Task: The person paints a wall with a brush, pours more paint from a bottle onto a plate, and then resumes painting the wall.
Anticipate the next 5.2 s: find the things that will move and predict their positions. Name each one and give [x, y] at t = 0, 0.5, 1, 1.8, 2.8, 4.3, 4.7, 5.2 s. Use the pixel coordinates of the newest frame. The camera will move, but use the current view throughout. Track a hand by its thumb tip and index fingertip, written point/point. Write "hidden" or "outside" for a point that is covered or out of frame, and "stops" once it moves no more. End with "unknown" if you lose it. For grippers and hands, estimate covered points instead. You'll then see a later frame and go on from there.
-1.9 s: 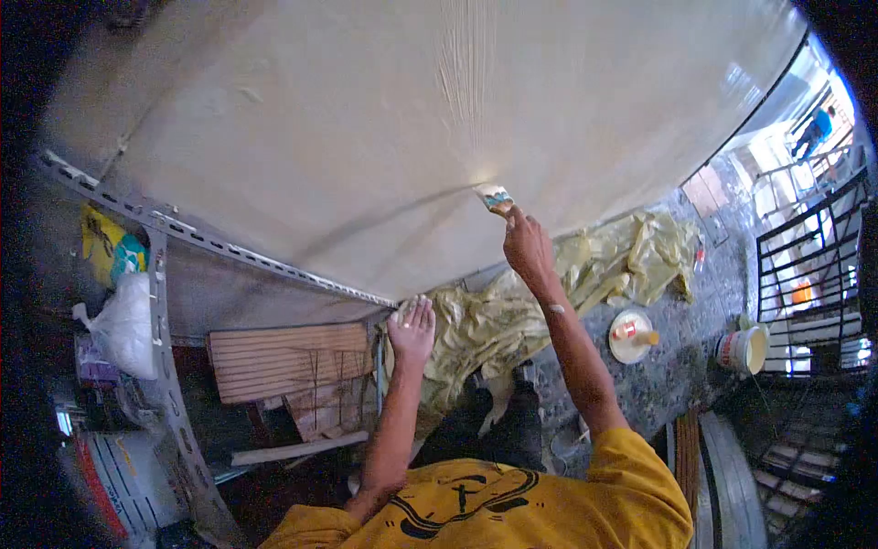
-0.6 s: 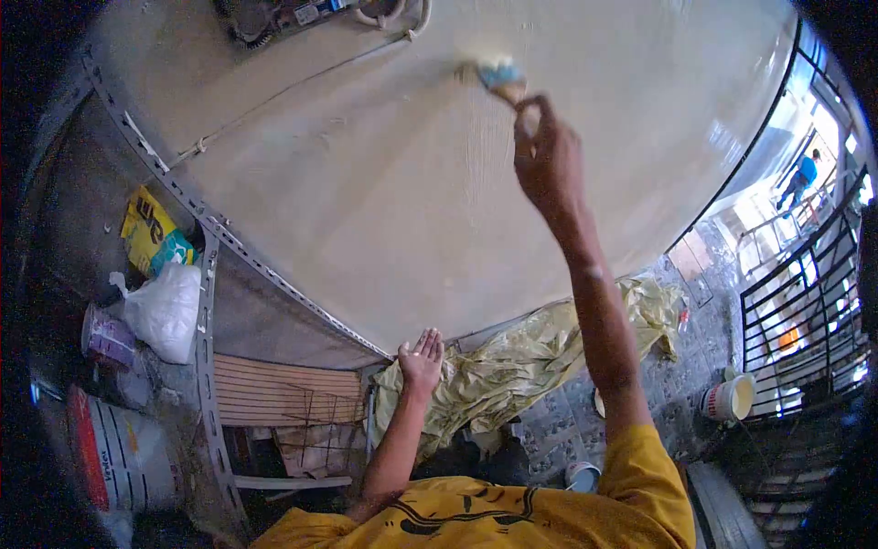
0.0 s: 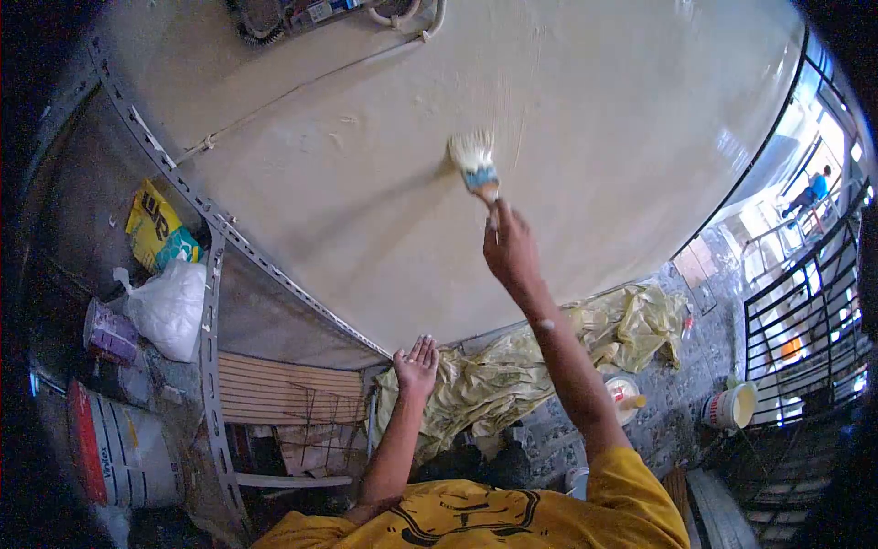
paintbrush with blue band and wooden handle: [480, 177] [490, 172] [505, 227] [518, 280] [542, 207] [489, 290] [483, 214] [475, 211]
left hand: [400, 348]/[421, 337] [402, 346]/[424, 335] [398, 343]/[420, 330] [405, 350]/[427, 340] [401, 346]/[423, 337] [390, 384]/[408, 376] [381, 362]/[402, 354] [396, 376]/[417, 370]
right hand: [495, 220]/[498, 205] [518, 170]/[518, 169] outside [525, 287]/[523, 279] [545, 236]/[547, 224] [495, 306]/[498, 301] [498, 235]/[504, 217] [478, 249]/[486, 236]

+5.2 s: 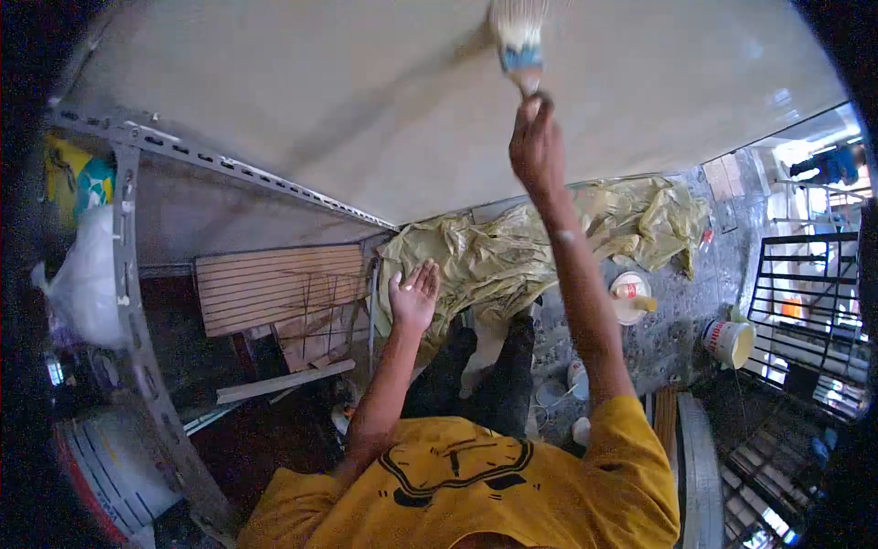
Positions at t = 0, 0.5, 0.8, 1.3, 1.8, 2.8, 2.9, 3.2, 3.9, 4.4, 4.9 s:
paintbrush with blue band and wooden handle: [521, 56] [505, 180] [537, 115] [583, 54] [543, 171] [620, 82] [630, 70] [665, 30] [700, 57] hidden [738, 39]
left hand: [398, 272]/[423, 262] [398, 269]/[421, 260] [408, 269]/[431, 261] [412, 261]/[435, 255] [415, 255]/[439, 248] [420, 247]/[448, 234] [422, 246]/[449, 234] [417, 237]/[447, 227] [487, 223]/[515, 205] [496, 238]/[526, 221] [507, 242]/[532, 222]
right hand: [524, 111]/[536, 94] [511, 190]/[517, 182] [552, 139]/[561, 128] [580, 107]/[587, 89] [552, 186]/[551, 173] unknown

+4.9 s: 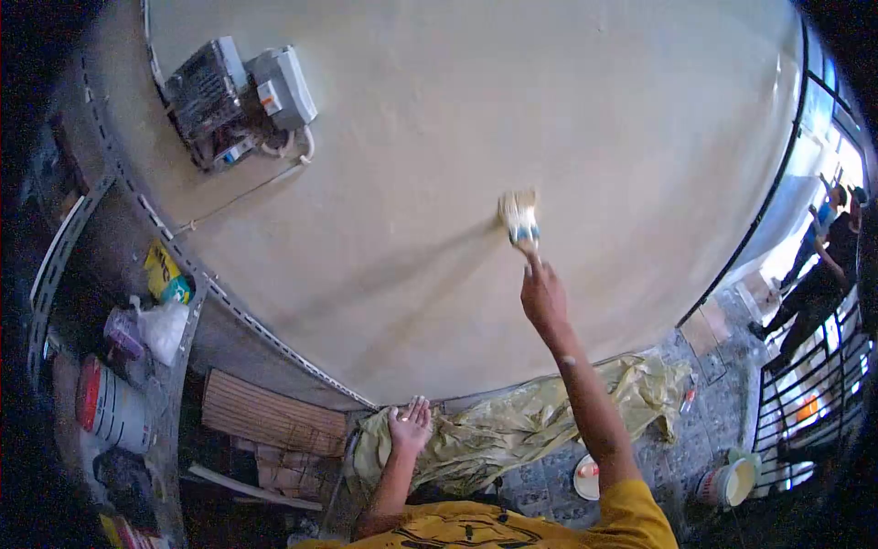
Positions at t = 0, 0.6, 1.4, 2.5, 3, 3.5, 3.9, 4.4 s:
paintbrush with blue band and wooden handle: [524, 232] [481, 218] [435, 259] hidden [410, 295] [391, 283] [425, 323] [451, 352]
left hand: [392, 406]/[416, 397] [381, 422]/[402, 414] [365, 438]/[382, 428] [339, 426]/[358, 418] [306, 377]/[329, 366] [325, 403]/[343, 402] [320, 413]/[337, 413] [345, 423]/[360, 425]
right hand: [528, 272]/[531, 254] [500, 216]/[504, 201] [440, 294]/[443, 286] [367, 176]/[365, 173] [411, 331]/[419, 314] [398, 302]/[410, 296] [384, 237]/[392, 232] [453, 371]/[461, 365]

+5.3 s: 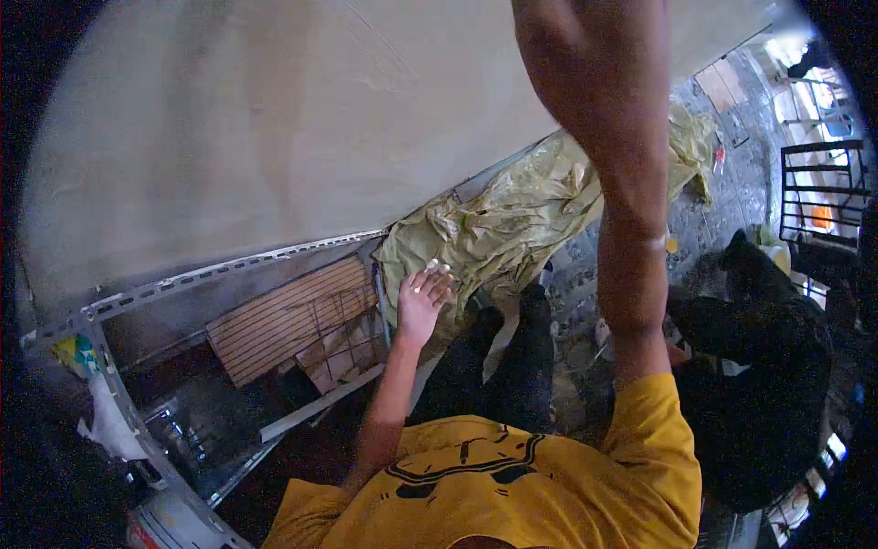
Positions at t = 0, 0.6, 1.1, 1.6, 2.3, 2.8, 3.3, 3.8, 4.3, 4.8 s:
paintbrush with blue band and wooden handle: [474, 114] [481, 98] [522, 113] [527, 50] [569, 55] hidden [569, 22] [566, 79] hidden hidden
left hand: [412, 274]/[433, 266] [434, 265]/[453, 260] [469, 251]/[488, 248] [494, 241]/[512, 241] [509, 239]/[528, 235] [526, 235]/[543, 230] [524, 252]/[539, 247] [527, 248]/[543, 240] [519, 249]/[541, 239] [492, 275]/[511, 260]
right hand: outside [490, 131]/[498, 122] [537, 152]/[545, 138] [542, 87]/[543, 72] [592, 83]/[594, 57] unknown

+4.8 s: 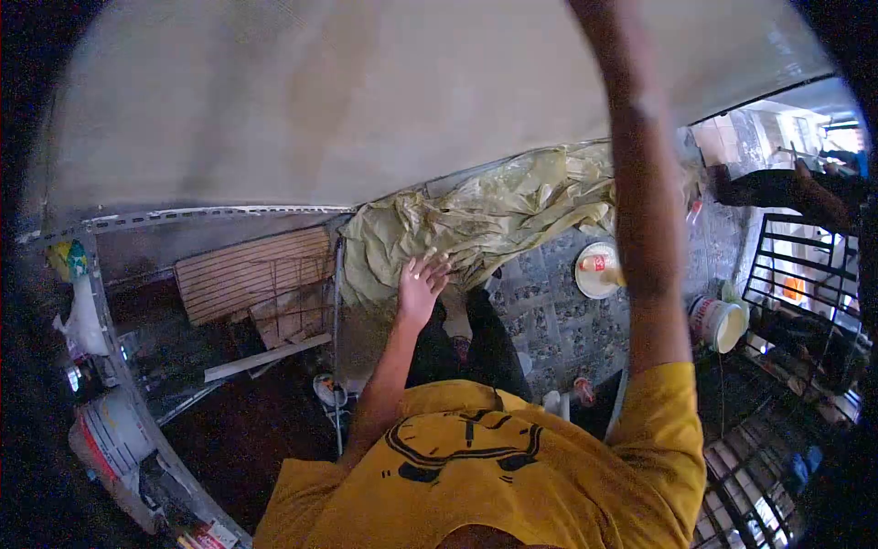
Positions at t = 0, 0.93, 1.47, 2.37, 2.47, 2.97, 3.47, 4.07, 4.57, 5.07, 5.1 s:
paintbrush with blue band and wooden handle: hidden [463, 47] [458, 76] [454, 108] [449, 91] [413, 88] [379, 87] [368, 127] hidden hidden hidden
left hand: [411, 260]/[432, 252] [389, 259]/[413, 249] unknown
right hand: outside [491, 67]/[496, 50] unknown

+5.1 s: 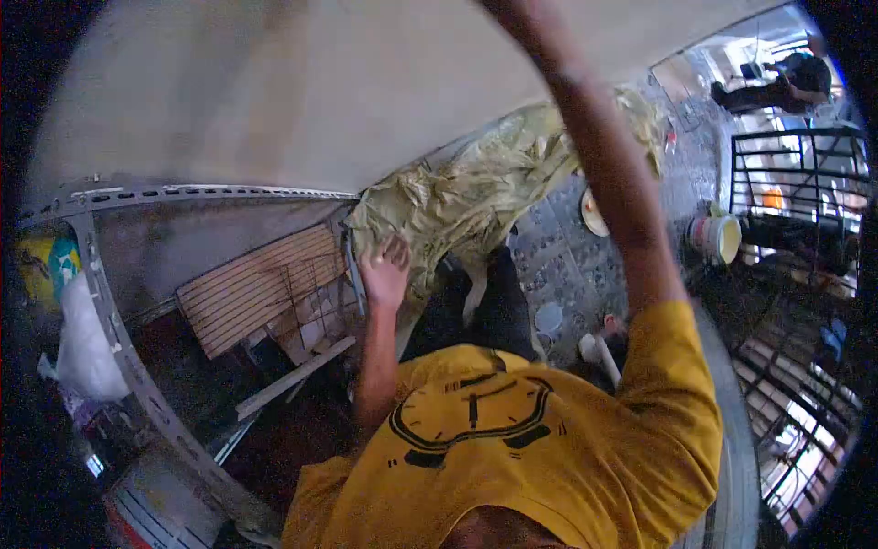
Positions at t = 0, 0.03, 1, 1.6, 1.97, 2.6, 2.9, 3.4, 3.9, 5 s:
paintbrush with blue band and wooden handle: hidden hidden outside [447, 30] [457, 111] [456, 84] [455, 69] [453, 41] [471, 21] [608, 214]

